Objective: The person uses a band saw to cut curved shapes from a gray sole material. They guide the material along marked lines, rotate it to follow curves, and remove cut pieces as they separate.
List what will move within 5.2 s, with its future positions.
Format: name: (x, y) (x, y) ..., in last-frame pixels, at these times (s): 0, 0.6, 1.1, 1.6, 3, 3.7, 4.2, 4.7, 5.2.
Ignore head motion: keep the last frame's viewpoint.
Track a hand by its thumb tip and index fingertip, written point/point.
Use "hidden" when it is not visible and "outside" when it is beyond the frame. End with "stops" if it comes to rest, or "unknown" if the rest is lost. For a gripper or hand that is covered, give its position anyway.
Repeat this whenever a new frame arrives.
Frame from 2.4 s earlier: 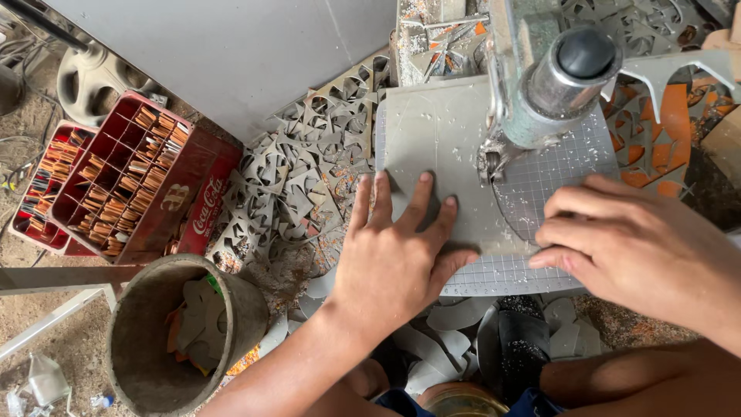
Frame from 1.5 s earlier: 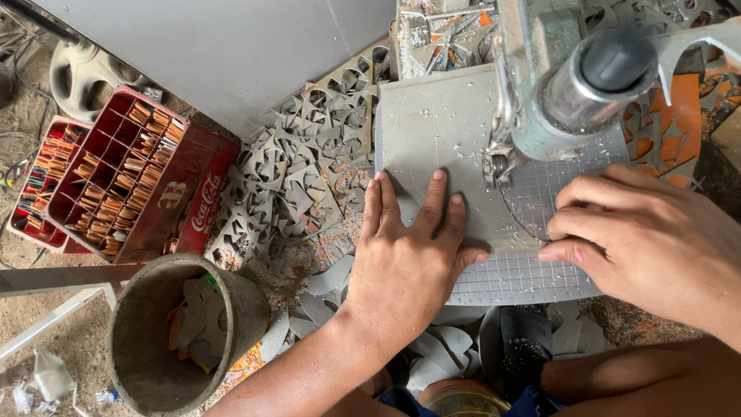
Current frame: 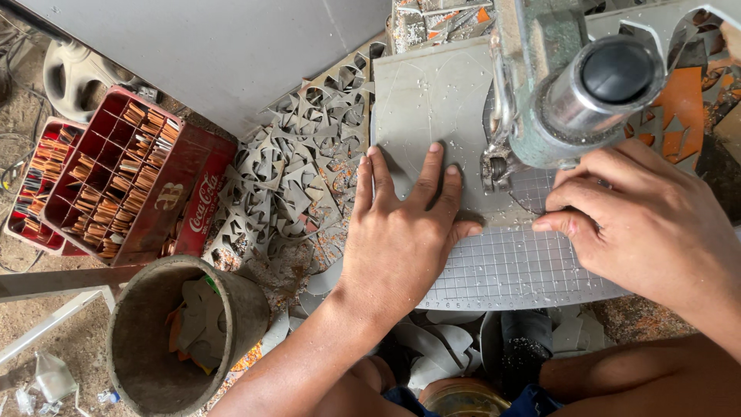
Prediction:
gray sole material sheet: (438, 133) (425, 128) (405, 140) (377, 147) (360, 141) (373, 111) (469, 260) (492, 300) (491, 299)
left hand: (479, 232)/(451, 172) (480, 220)/(444, 164) (461, 235)/(447, 175) (455, 236)/(442, 164) (471, 198)/(431, 137) (484, 182)/(439, 110) (476, 331)/(464, 234) outside/(478, 294) outside/(473, 280)
right hand: (548, 225)/(563, 212) (550, 205)/(556, 188) (563, 177)/(552, 172) (571, 152)/(582, 128) (557, 94)/(567, 87) (568, 33)/(576, 28) (521, 313)/(521, 233) (539, 281)/(539, 239) (509, 282)/(533, 223)

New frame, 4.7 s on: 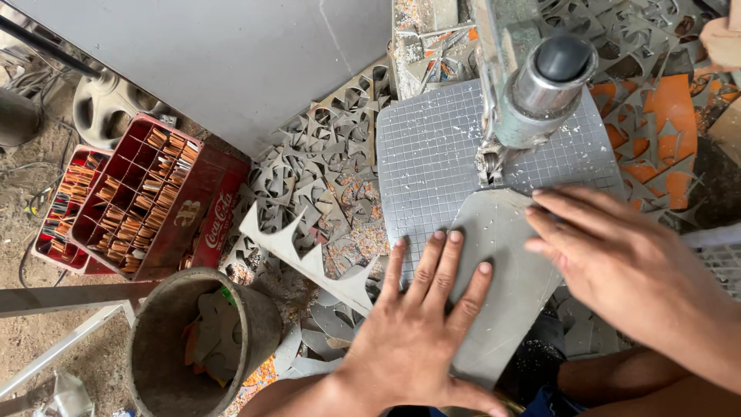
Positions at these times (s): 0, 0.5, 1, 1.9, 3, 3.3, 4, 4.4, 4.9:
gray sole material sheet: (498, 272) (496, 269) (492, 262) (492, 240) (498, 223) (497, 217) (495, 200) (494, 190) (493, 181)
left hand: (504, 414)/(483, 262) (508, 396)/(478, 251) (503, 385)/(474, 242) (497, 361)/(457, 214) (505, 337)/(461, 195) (501, 328)/(459, 189) (488, 305)/(452, 169) (492, 292)/(452, 158) (504, 277)/(447, 145)
right hand: (541, 257)/(538, 218) (512, 254)/(530, 199) (508, 249)/(527, 194) (537, 313)/(528, 219) (558, 223)/(537, 178) (556, 217)/(534, 172) (551, 191)/(546, 176) (549, 166)/(543, 164) (550, 143)/(547, 127)

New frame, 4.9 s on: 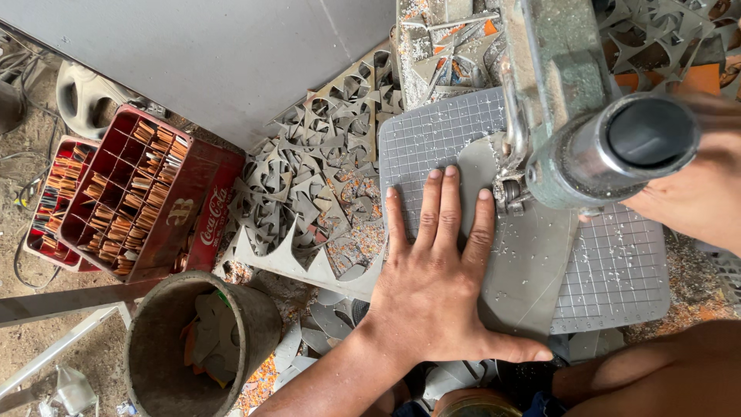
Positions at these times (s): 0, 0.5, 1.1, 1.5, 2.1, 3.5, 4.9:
gray sole material sheet: (527, 232) (527, 230) (526, 261) (504, 247) (499, 232) (484, 200) (471, 173)
left hand: (541, 360)/(473, 193) (589, 339)/(471, 185) (545, 372)/(465, 217) (474, 358)/(446, 270) (485, 342)/(452, 255) (478, 306)/(444, 224) (503, 279)/(439, 212)
right hand: (595, 183)/(593, 164) (590, 148)/(601, 124) (572, 366)/(595, 284) (561, 340)/(574, 275) (563, 320)/(566, 257) (562, 277)/(553, 222) (579, 216)/(571, 219)

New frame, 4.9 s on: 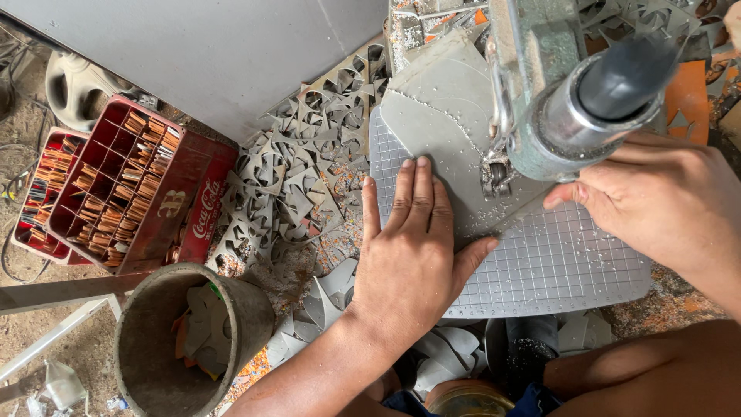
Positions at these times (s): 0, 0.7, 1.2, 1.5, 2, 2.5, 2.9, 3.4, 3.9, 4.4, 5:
gray sole material sheet: (463, 145) (444, 139) (426, 133) (419, 137) (406, 152) (394, 165) (427, 199) (428, 202) (427, 194) (424, 183) (419, 169)
left hand: (492, 243)/(432, 181) (458, 238)/(425, 181) (462, 226)/(436, 185) (468, 223)/(431, 188) (481, 222)/(440, 186) (486, 228)/(424, 171) (456, 265)/(427, 207) (456, 318)/(457, 279) (450, 294)/(454, 266) (450, 284)/(451, 256) (446, 263)/(447, 235)
right hand: (567, 187)/(560, 189) (571, 162)/(564, 157) (566, 116)/(588, 108) (560, 99)/(579, 89) (550, 91)/(566, 70) (534, 282)/(564, 231) (571, 281)/(559, 231) (601, 250)/(567, 218) (598, 230)/(568, 207) (595, 220)/(569, 195) (579, 211)/(569, 190)

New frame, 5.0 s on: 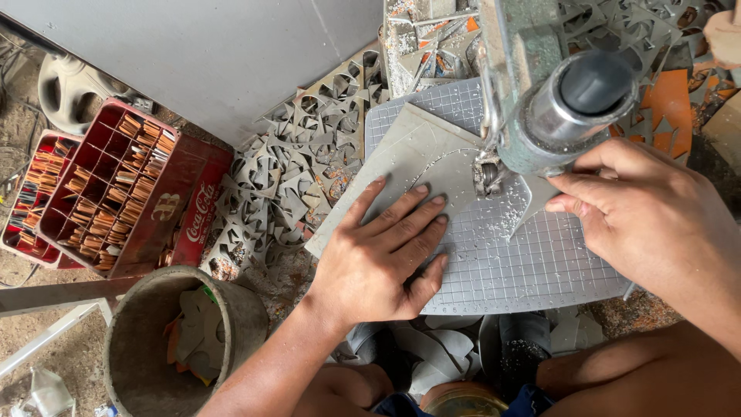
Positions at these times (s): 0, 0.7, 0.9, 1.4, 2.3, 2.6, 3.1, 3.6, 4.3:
gray sole material sheet: (411, 164) (465, 114) (495, 136) (529, 217) (506, 217) (505, 216) (503, 212) (501, 202) (508, 195)
small curved gray sole piece: hidden (471, 294) (470, 313) hidden hidden hidden hidden hidden hidden
left hand: (438, 256)/(439, 228) (455, 334)/(448, 291) (480, 343)/(473, 293) (415, 286)/(444, 252) (448, 283)/(449, 258) (448, 280)/(451, 257) (456, 272)/(459, 242) (454, 257)/(460, 232) (448, 242)/(457, 216)
right hand: (568, 206)/(558, 185) (585, 237)/(607, 211) (548, 326)/(581, 292) (562, 266)/(559, 188) (508, 276)/(521, 212) (511, 271)/(523, 206) (510, 259)/(517, 195) (508, 243)/(514, 181) (511, 231)/(521, 174)

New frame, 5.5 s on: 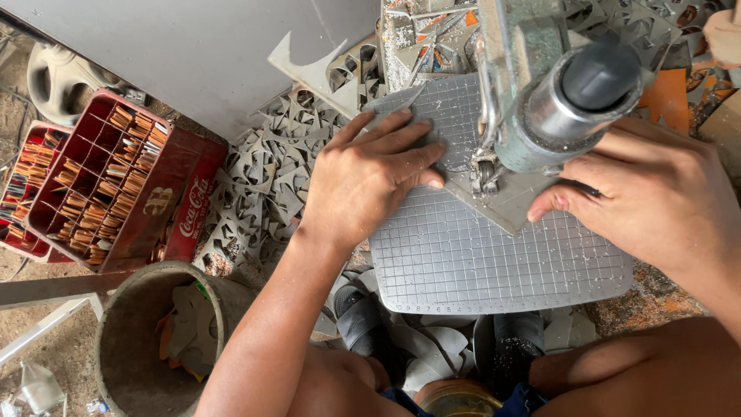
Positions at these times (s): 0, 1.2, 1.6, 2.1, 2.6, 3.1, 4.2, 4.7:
gray sole material sheet: (515, 191) (523, 179) (539, 187) (534, 215) (528, 237) (515, 230) (519, 218) (518, 215)
left hand: (438, 187)/(439, 147) (444, 146)/(433, 101) (447, 164)/(449, 152) (465, 255)/(466, 206) (471, 268)/(462, 212) (482, 262)/(458, 197) (474, 226)/(454, 167) (469, 210)/(454, 153)
right hand: (538, 213)/(548, 190) (533, 198)/(545, 183) (525, 216)/(550, 181) (513, 261)/(524, 201) (516, 345)/(507, 294) (515, 306)/(511, 257) (510, 265)/(517, 215) (504, 248)/(518, 190)

